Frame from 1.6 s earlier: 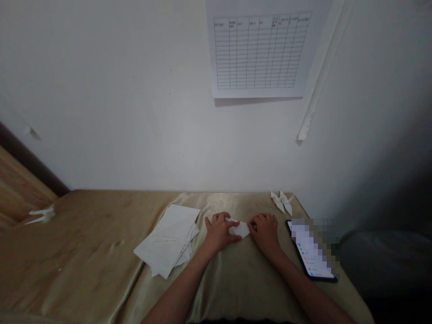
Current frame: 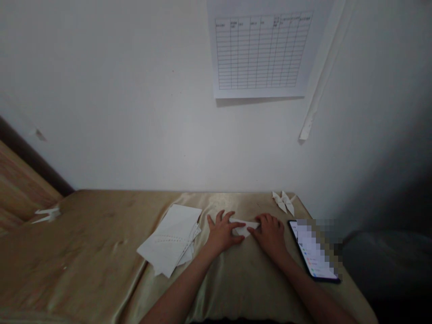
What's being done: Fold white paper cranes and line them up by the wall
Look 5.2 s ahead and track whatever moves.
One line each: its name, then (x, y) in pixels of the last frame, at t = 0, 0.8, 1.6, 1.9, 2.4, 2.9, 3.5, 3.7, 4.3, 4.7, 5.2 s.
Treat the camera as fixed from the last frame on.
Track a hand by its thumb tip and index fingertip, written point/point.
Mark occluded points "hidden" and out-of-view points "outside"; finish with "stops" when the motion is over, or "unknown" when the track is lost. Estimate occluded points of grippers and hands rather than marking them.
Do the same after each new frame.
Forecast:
left hand: (244, 240)/(244, 225) (245, 241)/(244, 224) (241, 232)/(243, 223) (241, 232)/(243, 223) (241, 232)/(242, 223) (242, 234)/(242, 223) (241, 235)/(243, 223) (241, 235)/(243, 224) (235, 227)/(238, 218) (226, 220)/(232, 213) (235, 226)/(234, 218)
right hand: (252, 226)/(257, 220) (266, 221)/(260, 217) (260, 221)/(258, 219) (255, 227)/(253, 220) (249, 236)/(251, 220) (251, 232)/(253, 221) (263, 219)/(260, 219) (264, 220)/(259, 219) (254, 226)/(252, 222) stops

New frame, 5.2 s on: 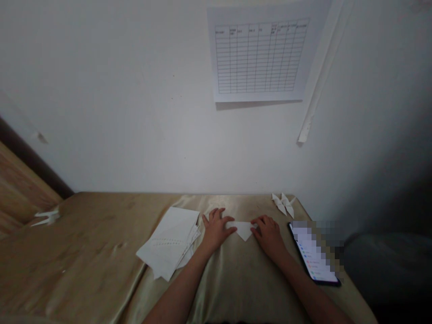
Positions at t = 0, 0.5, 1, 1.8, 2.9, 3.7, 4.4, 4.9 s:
small folded white paper: (244, 229) (243, 232) (250, 216) (247, 225) (247, 226) (242, 235) stops
left hand: (235, 229)/(234, 221) (234, 228)/(236, 223) (236, 224)/(235, 215) (243, 230)/(244, 224) (243, 234)/(243, 224) (232, 238)/(243, 227) (234, 240)/(244, 234) (244, 245)/(244, 234)
right hand: (254, 228)/(252, 224) (251, 229)/(247, 225) (256, 222)/(256, 221) (250, 227)/(250, 226) (251, 226)/(251, 220) (258, 235)/(242, 226) (257, 237)/(244, 235) (253, 237)/(246, 235)

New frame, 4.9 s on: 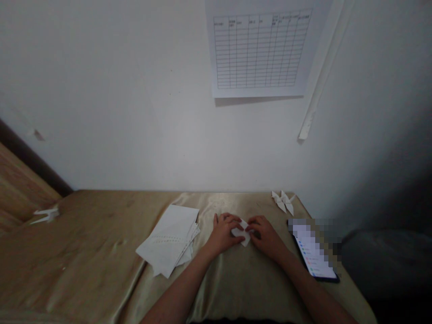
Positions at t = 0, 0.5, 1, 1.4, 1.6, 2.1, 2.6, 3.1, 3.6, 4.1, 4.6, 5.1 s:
left hand: (244, 242)/(244, 231) (244, 241)/(243, 224) (245, 241)/(243, 222) (245, 240)/(242, 220) (244, 241)/(242, 220) (245, 241)/(241, 220) (245, 241)/(241, 220) (244, 241)/(241, 220) (243, 242)/(240, 224) (237, 242)/(235, 232) (232, 242)/(231, 236) (237, 229)/(239, 221)
right hand: (253, 234)/(245, 232) (252, 233)/(245, 229) (252, 233)/(245, 228) (251, 233)/(244, 224) (251, 233)/(243, 221) (251, 233)/(246, 224) (253, 233)/(255, 234) (251, 231)/(244, 223) stops

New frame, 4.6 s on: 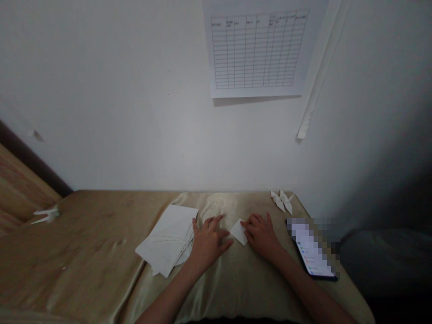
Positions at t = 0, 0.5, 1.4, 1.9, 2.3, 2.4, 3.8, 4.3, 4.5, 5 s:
left hand: (231, 242)/(230, 236) (236, 228)/(238, 221) (232, 236)/(235, 228) (228, 241)/(230, 235) (237, 233)/(239, 223) (238, 233)/(239, 222) (242, 242)/(239, 221) (233, 234)/(240, 227) (232, 233)/(239, 230) (242, 246)/(238, 234)
right hand: (247, 231)/(240, 224) (247, 232)/(241, 223) (247, 231)/(242, 223) (247, 231)/(241, 223) (246, 232)/(240, 220) (246, 232)/(240, 220) (254, 226)/(254, 227) (257, 229)/(252, 230) stops

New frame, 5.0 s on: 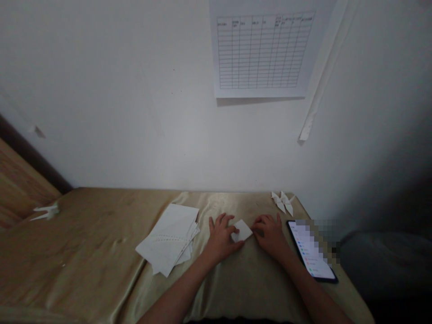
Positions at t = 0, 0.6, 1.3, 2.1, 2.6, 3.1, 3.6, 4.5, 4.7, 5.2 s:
right hand: (256, 231)/(252, 232) (255, 230)/(250, 227) (253, 231)/(249, 232) (247, 227)/(246, 227) (247, 227)/(247, 228) (247, 227)/(247, 228) (246, 226)/(247, 226) (249, 224)/(248, 225) stops

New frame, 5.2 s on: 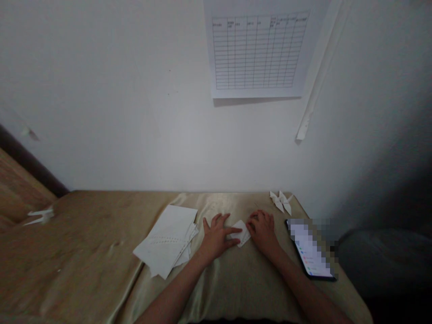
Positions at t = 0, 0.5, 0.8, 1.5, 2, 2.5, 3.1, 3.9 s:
right hand: (249, 224)/(248, 225) (247, 231)/(248, 228) (245, 237)/(247, 227) (246, 231)/(247, 227) (244, 239)/(247, 227) (241, 246)/(247, 227) (247, 230)/(247, 227) (246, 233)/(244, 225)

